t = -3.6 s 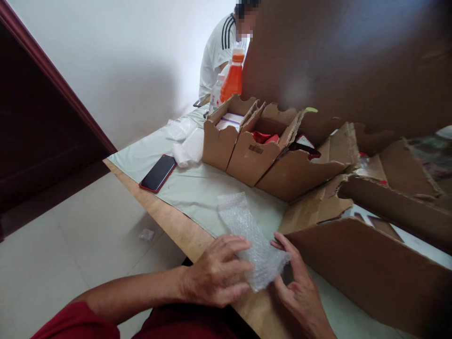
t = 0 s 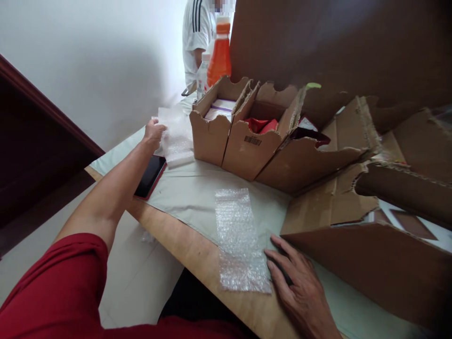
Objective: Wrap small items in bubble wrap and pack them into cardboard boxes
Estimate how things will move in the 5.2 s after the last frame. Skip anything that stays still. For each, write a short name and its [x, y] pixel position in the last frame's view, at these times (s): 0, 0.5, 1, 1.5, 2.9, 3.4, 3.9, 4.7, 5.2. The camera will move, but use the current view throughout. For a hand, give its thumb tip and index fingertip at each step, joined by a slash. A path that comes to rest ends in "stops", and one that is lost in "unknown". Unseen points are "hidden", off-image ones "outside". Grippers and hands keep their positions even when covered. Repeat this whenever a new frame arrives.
short bubble wrap sheet: [239, 240] [239, 240] [239, 240] [239, 240] [239, 240] [228, 224] [170, 114] [169, 147] [169, 147]
long bubble wrap sheet: hidden [153, 131] [198, 203] [229, 236] hidden hidden [319, 316] [333, 327] [320, 311]
right hand: [273, 261]/[266, 252] [277, 262]/[265, 254] [284, 273]/[276, 254] [260, 289]/[254, 281] unknown

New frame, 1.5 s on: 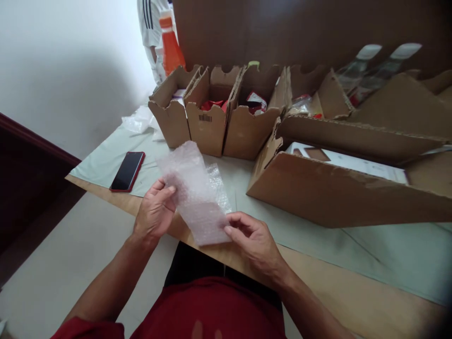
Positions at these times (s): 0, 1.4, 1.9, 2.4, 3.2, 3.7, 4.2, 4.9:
short bubble wrap sheet: [218, 188] [218, 188] [201, 191] [134, 109] [143, 142] stops
long bubble wrap sheet: [195, 194] hidden hidden [282, 244] [284, 243] [275, 236] [283, 242] [272, 255]
left hand: [177, 186]/[173, 175] [183, 190]/[183, 193] [181, 178]/[180, 179] [135, 107]/[122, 96] [226, 220]/[235, 209] [257, 254]/[266, 227] [233, 242]/[243, 230] [220, 213]/[228, 218]

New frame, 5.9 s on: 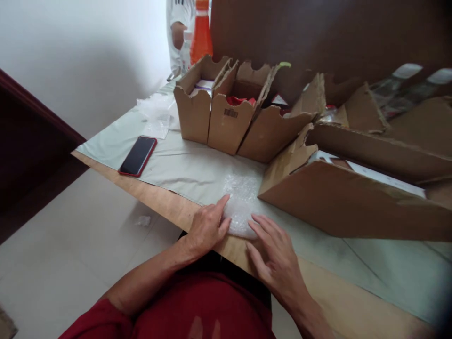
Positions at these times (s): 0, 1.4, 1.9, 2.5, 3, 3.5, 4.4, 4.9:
long bubble wrap sheet: [239, 205] [237, 229] [267, 260] [362, 151] hidden hidden [339, 205] [302, 220]
cardboard bin holding a white box: [357, 188] [357, 188] [357, 188] [357, 188] [357, 188] [357, 188] outside [424, 239]
left hand: [225, 218]/[228, 196] [236, 238]/[234, 230] [254, 263]/[268, 264] [244, 230]/[249, 231] [246, 230]/[252, 234] [283, 200]/[283, 164] [322, 251]/[308, 189] [315, 282]/[296, 211]
right hand: [253, 243]/[246, 225] [250, 235]/[242, 234] [276, 264]/[268, 255] [414, 150]/[383, 149] [325, 166]/[301, 173] outside outside outside

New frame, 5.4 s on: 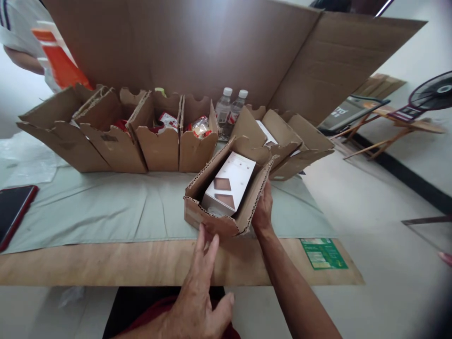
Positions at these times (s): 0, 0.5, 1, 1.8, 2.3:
cardboard bin holding a white box: [230, 188] [231, 181] [243, 165] [234, 134] [234, 134]
left hand: [221, 293]/[217, 237] [231, 292]/[230, 237] [244, 250]/[248, 211] [214, 285]/[233, 261] [202, 271]/[214, 255]

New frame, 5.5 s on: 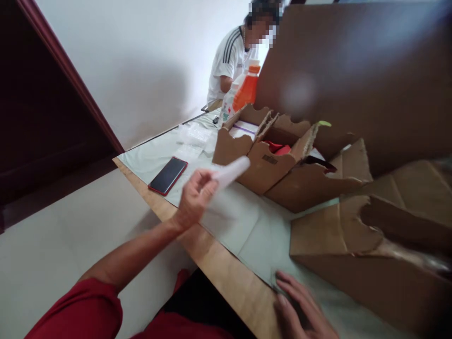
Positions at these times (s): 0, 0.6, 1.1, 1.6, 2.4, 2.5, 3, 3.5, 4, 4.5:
long bubble wrap strip: [227, 175] [255, 245] [239, 231] [266, 250] [335, 335] [341, 338] [305, 306] [316, 306] [306, 311] [334, 317]
left hand: [215, 180]/[214, 179] [230, 247]/[237, 241] [217, 240]/[220, 229] [250, 244]/[259, 238] [295, 304]/[312, 306] [303, 309]/[323, 314] [241, 266]/[252, 257] [286, 304]/[299, 305] [253, 246]/[259, 242] [248, 253]/[250, 259]
right hand: [282, 294]/[275, 279] [269, 275]/[262, 263] [247, 248]/[247, 246] [277, 274]/[268, 258] outside outside outside [324, 336]/[309, 308] outside outside

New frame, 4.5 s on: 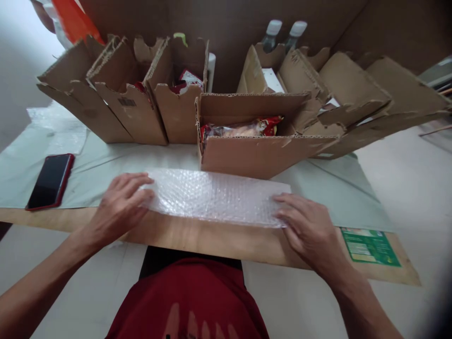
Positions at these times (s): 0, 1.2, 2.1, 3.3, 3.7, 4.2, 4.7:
long bubble wrap strip: [218, 198] [212, 207] [175, 214] [174, 186] [174, 186] [174, 192] [174, 193]
left hand: [148, 198]/[152, 201] [159, 202]/[159, 197] [159, 197]/[171, 181] [162, 213]/[169, 199] [166, 218]/[170, 204] [166, 207]/[167, 193] [161, 195]/[160, 183]
right hand: [286, 220]/[274, 218] [258, 198]/[257, 196] [183, 272]/[174, 265] [189, 211]/[181, 206] [186, 213]/[178, 209] [184, 215]/[179, 205] [184, 211]/[178, 199]

